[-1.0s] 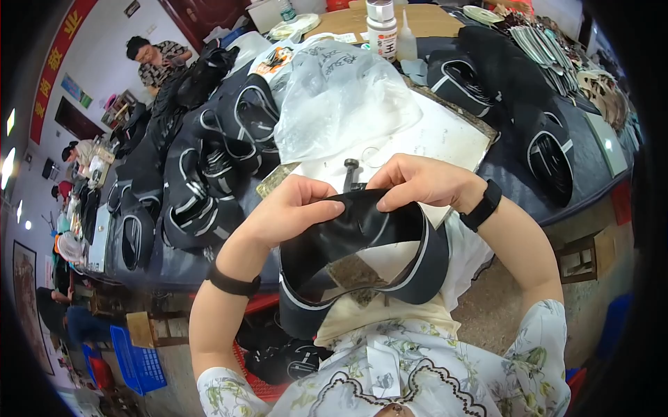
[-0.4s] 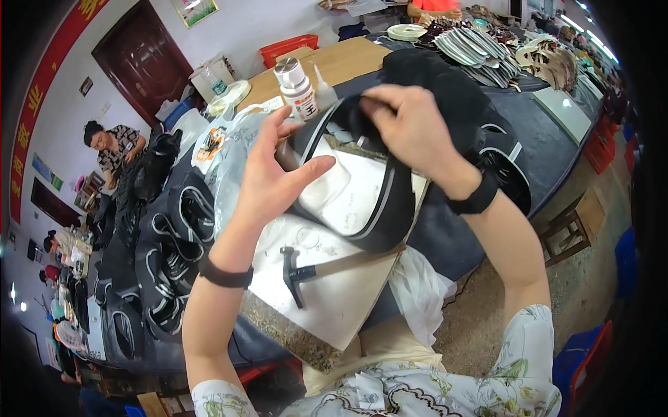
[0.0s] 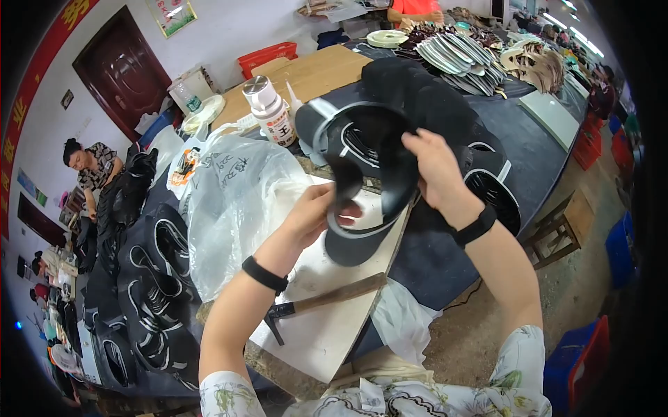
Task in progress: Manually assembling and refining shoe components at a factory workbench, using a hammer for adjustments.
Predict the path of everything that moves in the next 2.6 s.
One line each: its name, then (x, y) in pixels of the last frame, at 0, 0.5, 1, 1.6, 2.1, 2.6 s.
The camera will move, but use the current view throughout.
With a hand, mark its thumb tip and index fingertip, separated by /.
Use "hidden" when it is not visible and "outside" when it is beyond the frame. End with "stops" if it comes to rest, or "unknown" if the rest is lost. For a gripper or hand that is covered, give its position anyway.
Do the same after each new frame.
black shoe upper with grey trim: (365, 182) (327, 294) (334, 308) (321, 319) (327, 317) (339, 308)
left hand: (337, 185)/(349, 189) (269, 181)/(281, 121) (300, 263)/(304, 262) (293, 273)/(294, 271) (298, 259)/(306, 262) (310, 261)/(318, 256)
right hand: (405, 133)/(395, 137) (331, 211)/(341, 209) (327, 251)/(327, 251) (309, 264)/(313, 262) (318, 259)/(326, 263) (340, 247)/(350, 248)

